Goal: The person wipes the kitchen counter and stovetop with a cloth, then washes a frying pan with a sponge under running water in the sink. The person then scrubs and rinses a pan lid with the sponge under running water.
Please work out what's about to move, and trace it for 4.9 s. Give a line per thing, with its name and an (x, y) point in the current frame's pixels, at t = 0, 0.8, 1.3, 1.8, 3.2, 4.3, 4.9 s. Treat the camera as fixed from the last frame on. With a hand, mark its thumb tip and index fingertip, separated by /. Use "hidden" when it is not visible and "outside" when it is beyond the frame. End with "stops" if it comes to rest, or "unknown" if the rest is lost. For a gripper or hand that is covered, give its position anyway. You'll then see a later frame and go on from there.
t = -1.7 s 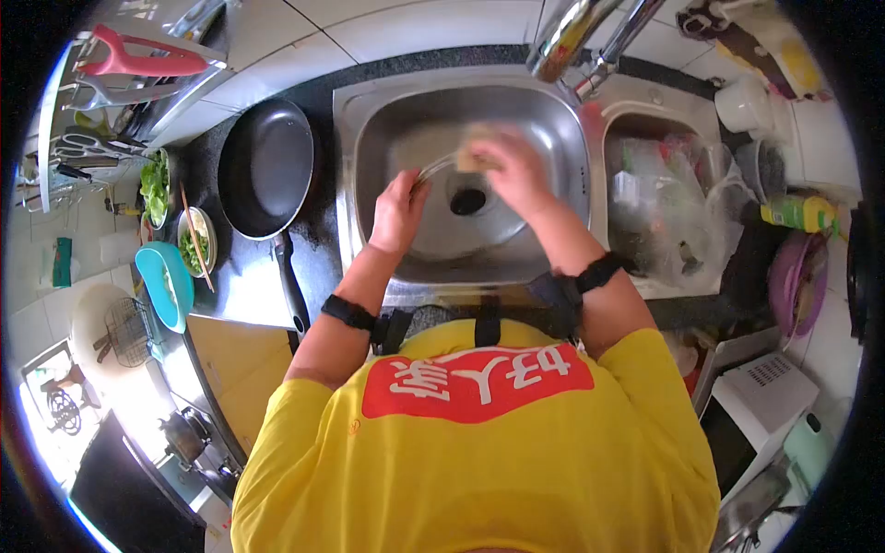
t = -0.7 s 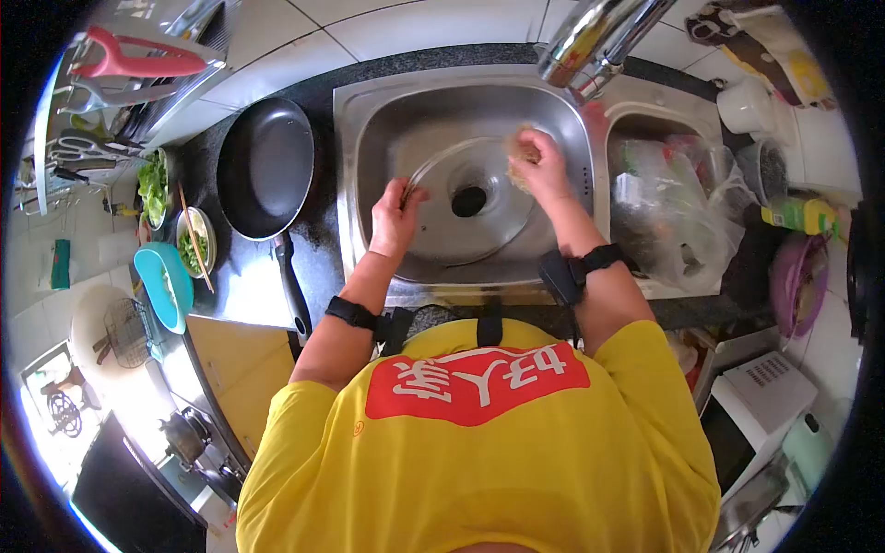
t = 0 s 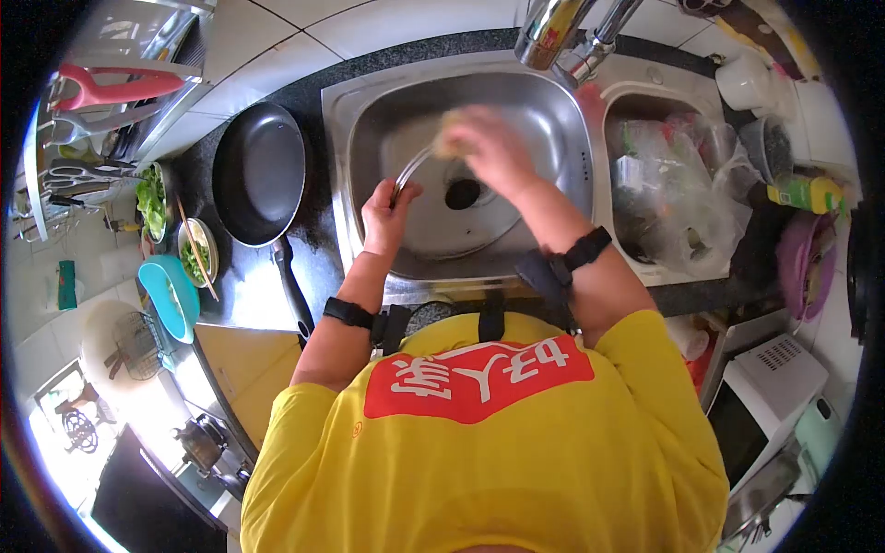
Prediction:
glass pan lid with black knob: (460, 195) (469, 195) (463, 192) (463, 189) (466, 172) (457, 172) (467, 187)
tan loofah sponge: (449, 137) (457, 134) (415, 158) (428, 144) (537, 194) (406, 181) (393, 189)
left hand: (409, 188)/(408, 186) (424, 184)/(422, 178) (409, 178)/(409, 171) (416, 169)/(413, 163) (409, 204)/(409, 186) (397, 195)/(410, 189) (411, 208)/(415, 202)
right hand: (465, 147)/(456, 133) (469, 143)/(460, 135) (428, 168)/(415, 161) (448, 154)/(433, 142) (533, 175)/(535, 170) (420, 186)/(407, 179) (409, 189)/(398, 192)

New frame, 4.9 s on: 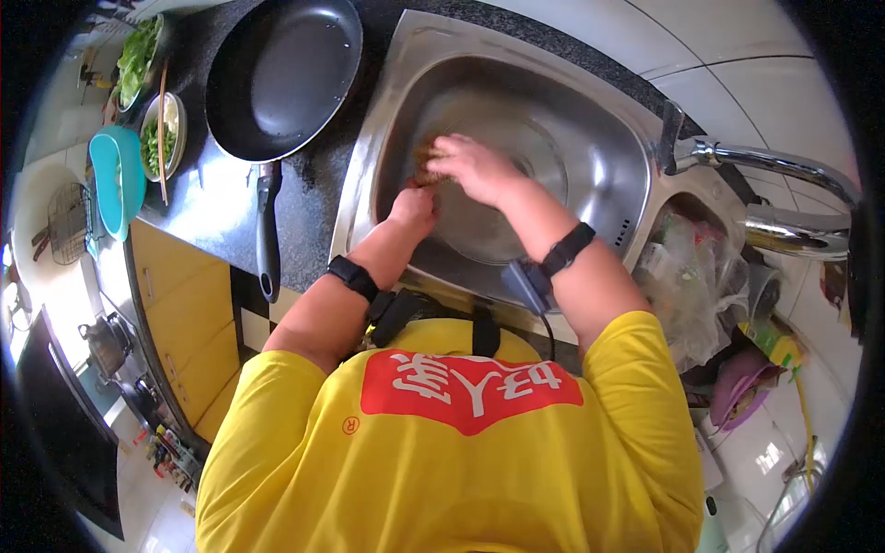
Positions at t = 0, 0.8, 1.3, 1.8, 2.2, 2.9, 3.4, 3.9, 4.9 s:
tan loofah sponge: (431, 160) (540, 190) (475, 204) (563, 185) (567, 179) (457, 188) (487, 123) (497, 128) (555, 141)
right hand: (450, 169)/(434, 165) (545, 208)/(544, 174) (487, 239)/(466, 215) (555, 193)/(564, 170) (558, 183)/(564, 157) (483, 196)/(475, 206) (497, 130)/(483, 124) (498, 138)/(491, 125) (537, 143)/(537, 134)

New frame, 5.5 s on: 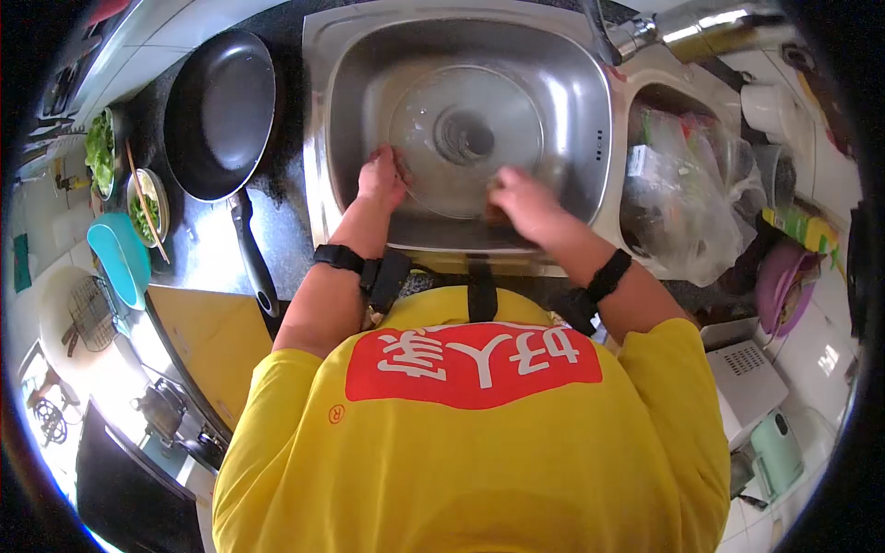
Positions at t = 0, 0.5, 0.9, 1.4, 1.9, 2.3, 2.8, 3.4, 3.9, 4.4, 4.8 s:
glass pan lid with black knob: (466, 141) (415, 127) (378, 126) (391, 123) (444, 130) (466, 148) (455, 139) (425, 134) (467, 140) (462, 138) (469, 143)
tan loofah sponge: (496, 202) (534, 127) (524, 133) (511, 141) (513, 184) (526, 207) (524, 187) (521, 169) (480, 87) (436, 80) (438, 193)
left hand: (387, 146)/(397, 149) (389, 135)/(384, 137) (354, 148)/(348, 150) (367, 131)/(357, 137) (403, 117)/(396, 124) (458, 211)/(467, 198) (399, 153)/(392, 152) (376, 147)/(369, 142) (421, 160)/(413, 149) (419, 164)/(404, 147) (418, 157)/(418, 142)
right hand: (500, 198)/(501, 197) (537, 125)/(541, 116) (436, 94)/(432, 86) (515, 153)/(512, 149) (516, 177)/(518, 167) (539, 131)/(526, 120) (511, 164)/(519, 148) (534, 171)/(538, 153) (483, 105)/(484, 88) (446, 103)/(436, 97) (471, 194)/(455, 194)

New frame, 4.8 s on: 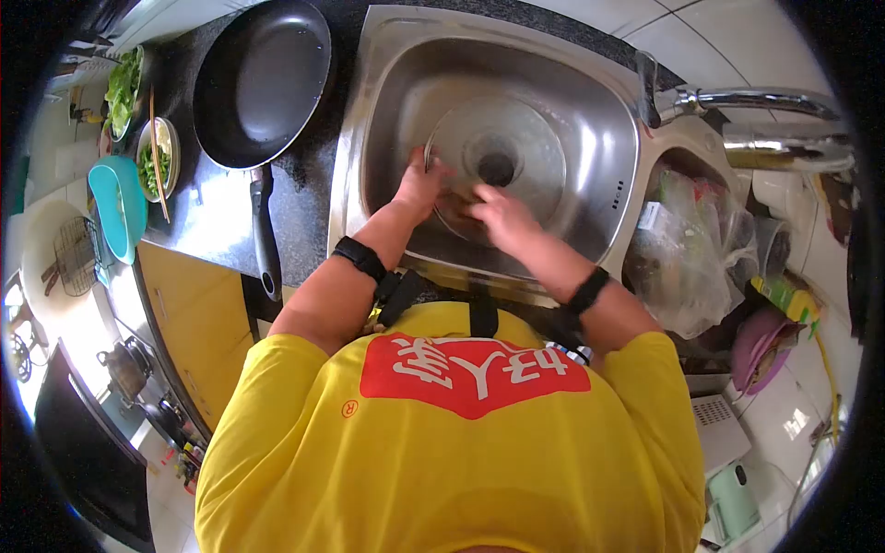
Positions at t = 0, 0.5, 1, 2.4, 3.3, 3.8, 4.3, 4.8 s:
tan loofah sponge: (462, 210) (515, 151) (553, 176) (556, 189) (555, 206) (538, 169) (528, 178) (524, 180)
left hand: (444, 170)/(446, 155) (434, 154)/(430, 150) (433, 162)/(429, 149) (548, 118)/(529, 103) (540, 115)/(555, 112) (521, 126)/(548, 128) (516, 113)/(534, 135) (519, 133)/(515, 130)
right hand: (490, 217)/(475, 214) (518, 161)/(511, 151) (557, 175)/(565, 138) (566, 128)/(567, 117) (555, 132)/(554, 114) (535, 123)/(547, 110) (535, 117)/(544, 125) (520, 131)/(537, 113)

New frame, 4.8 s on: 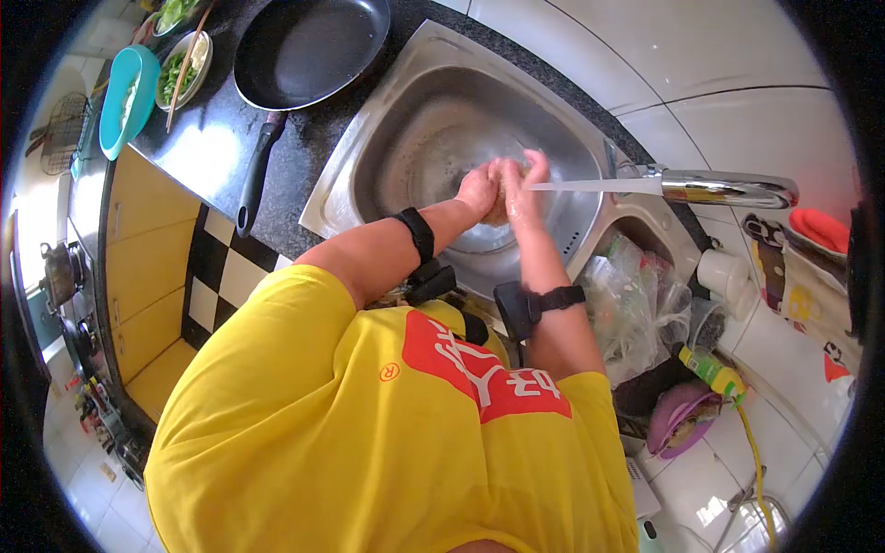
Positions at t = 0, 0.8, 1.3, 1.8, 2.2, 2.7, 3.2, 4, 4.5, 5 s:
tan loofah sponge: (498, 202) (510, 179) (520, 194) (519, 194) (517, 185) (514, 175) (504, 186) (510, 191) (511, 198) hidden
left hand: (503, 168)/(500, 166) (497, 146)/(521, 164) (511, 158)/(516, 163) (522, 165)/(531, 178) (511, 163)/(528, 174) (515, 166)/(505, 174) (497, 141)/(516, 155) (505, 160)/(516, 176) (495, 196)/(526, 177) (475, 244)/(476, 232)
right hand: (506, 164)/(525, 155) (507, 191)/(515, 168) (530, 157)/(529, 165) (539, 163)/(533, 178) (496, 164)/(509, 169) (543, 173)/(533, 175) (516, 167)/(525, 165) (503, 209)/(516, 183) (496, 205)/(492, 203) (495, 225)/(501, 215)

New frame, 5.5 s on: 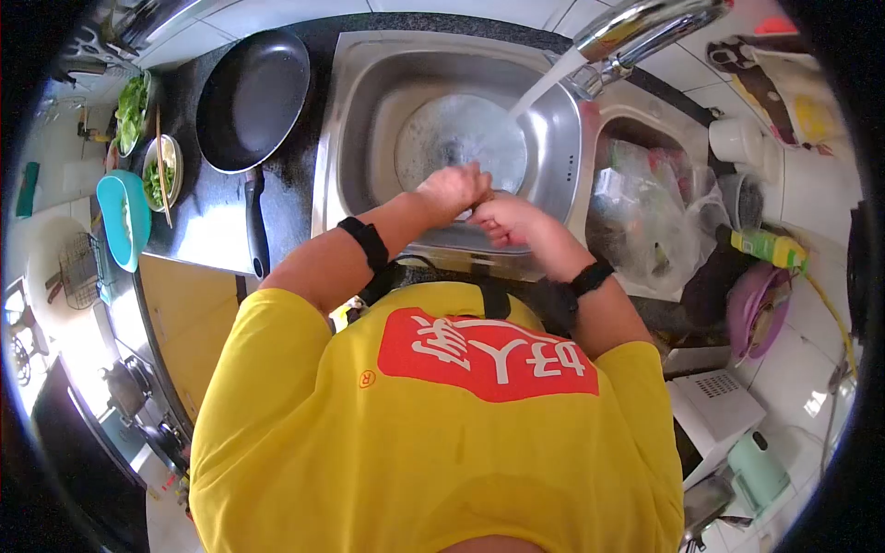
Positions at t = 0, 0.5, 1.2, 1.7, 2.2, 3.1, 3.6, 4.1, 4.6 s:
glass pan lid with black knob: (460, 149) (460, 149) (460, 149) (460, 149) (460, 149) (466, 154) (429, 139) (470, 159) (469, 135)
tan loofah sponge: hidden hidden hidden (748, 243) (752, 193) (753, 206) stops
left hand: (468, 201)/(486, 182) (470, 212)/(471, 207) (469, 237)/(465, 225) (409, 173)/(405, 175) (410, 179)/(407, 183) (405, 168)/(401, 161) (386, 121)/(381, 116) (409, 185)/(412, 183) (406, 155)/(401, 150)
right hand: (472, 215)/(482, 215) (486, 192)/(487, 184) (481, 210)/(476, 200) (734, 257)/(755, 253) (745, 197)/(763, 202) (524, 208)/(525, 186) (507, 199)/(511, 186) (524, 183)/(538, 161) (522, 173)/(537, 156)

